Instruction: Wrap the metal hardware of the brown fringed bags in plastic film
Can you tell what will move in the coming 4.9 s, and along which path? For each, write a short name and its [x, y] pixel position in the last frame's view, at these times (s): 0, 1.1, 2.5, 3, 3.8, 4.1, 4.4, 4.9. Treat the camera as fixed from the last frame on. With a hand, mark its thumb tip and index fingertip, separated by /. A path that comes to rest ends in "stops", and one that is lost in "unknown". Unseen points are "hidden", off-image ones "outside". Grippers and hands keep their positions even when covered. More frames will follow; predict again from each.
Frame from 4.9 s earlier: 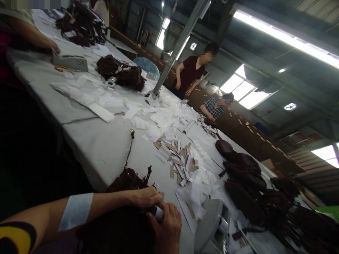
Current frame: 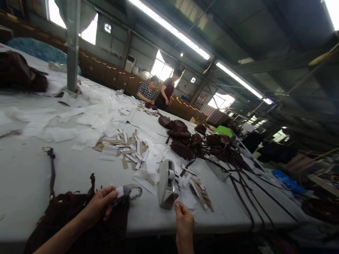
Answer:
coiled strap in white wrap: [125, 192] [128, 192] [128, 209] [125, 203] [125, 193] [125, 192] [125, 192] [129, 191]
brown strap with metal buckle: [52, 169] [52, 169] [52, 169] [52, 169] [55, 164] [53, 153] [97, 159] [105, 173]
left hand: [119, 190]/[119, 194] [124, 195]/[124, 195] [132, 191]/[129, 192] [124, 187]/[121, 199] [61, 150]/[57, 151] [74, 138]/[74, 136] [96, 160]/[95, 165] [116, 197]/[116, 204]
right hand: [177, 200]/[175, 201] [125, 197]/[122, 204] [130, 196]/[122, 189] [127, 194]/[129, 182] [124, 184]/[126, 178] [126, 184]/[127, 179] [126, 184]/[129, 175] [122, 187]/[118, 182]

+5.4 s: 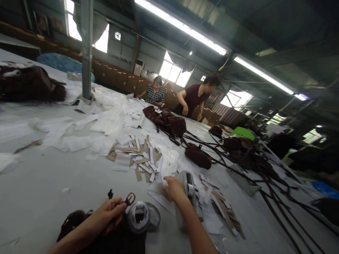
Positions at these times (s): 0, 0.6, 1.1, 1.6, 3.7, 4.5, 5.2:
brown strap with metal buckle: [124, 205] [107, 198] [115, 213] [119, 221] [123, 226] [125, 217] [127, 223]
translucent plastic film sleeve: [165, 181] [153, 193] [135, 212] hidden [143, 213] [140, 210] [139, 212]
left hand: [127, 203]/[122, 212] [122, 192]/[127, 200] [132, 218]/[128, 219] [132, 215]/[120, 227] [134, 223]/[125, 229] [127, 217]/[134, 197] [130, 219]/[138, 198]

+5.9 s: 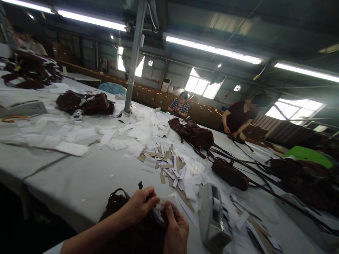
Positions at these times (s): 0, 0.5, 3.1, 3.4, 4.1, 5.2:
brown strap with metal buckle: [155, 203] [153, 202] hidden [148, 186] [154, 180] [151, 180]
translucent plastic film sleeve: [165, 203] [164, 201] hidden hidden [160, 174] [158, 174]
left hand: [160, 196]/[155, 203] [151, 205]/[158, 185] unknown

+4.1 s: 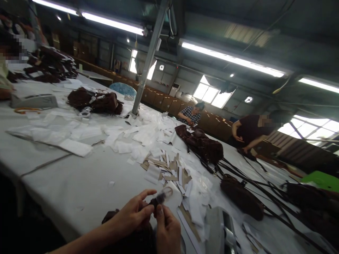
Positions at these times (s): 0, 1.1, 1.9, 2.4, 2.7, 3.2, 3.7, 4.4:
brown strap with metal buckle: [158, 200] [154, 200] [150, 199] [155, 201] [149, 201] [143, 200] [140, 202] [137, 200]
translucent plastic film sleeve: [166, 193] [163, 193] [156, 195] [175, 200] [166, 187] [161, 189] [154, 187] [142, 192]
left hand: [155, 204]/[157, 197] [153, 202]/[153, 197] [148, 201]/[147, 200] [136, 211]/[134, 208] [142, 213]/[137, 214] [139, 171]/[138, 185] [149, 187]/[147, 189] [136, 192]/[133, 197]
right hand: [158, 204]/[151, 211] [157, 208]/[157, 205] [154, 206]/[148, 209] [161, 192]/[158, 194] [155, 192]/[153, 188] [148, 196]/[141, 199] [147, 197]/[140, 203] [143, 198]/[141, 199]

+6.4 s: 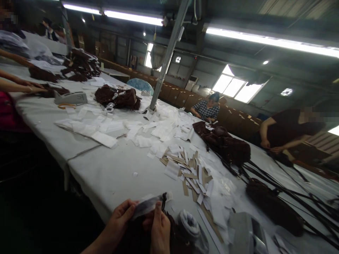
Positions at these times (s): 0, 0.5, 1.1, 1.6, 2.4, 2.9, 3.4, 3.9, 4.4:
brown strap with metal buckle: [148, 205] [162, 194] [130, 172] [129, 174] [130, 209] [164, 218] [184, 238] [198, 253] [190, 228]
translucent plastic film sleeve: [151, 204] [167, 192] [133, 169] [132, 171] [150, 197] [165, 220] [186, 239] [203, 253] [191, 227]
left hand: [136, 205]/[138, 210] [140, 200]/[139, 207] [132, 177]/[134, 179] [131, 180]/[135, 184] unknown
right hand: [157, 203]/[146, 216] [159, 194]/[159, 186] [147, 202]/[141, 207] [140, 198]/[137, 207] [145, 205]/[143, 213] [186, 236]/[167, 220] [221, 245]/[214, 235] [227, 243]/[211, 232] [199, 236]/[193, 214]

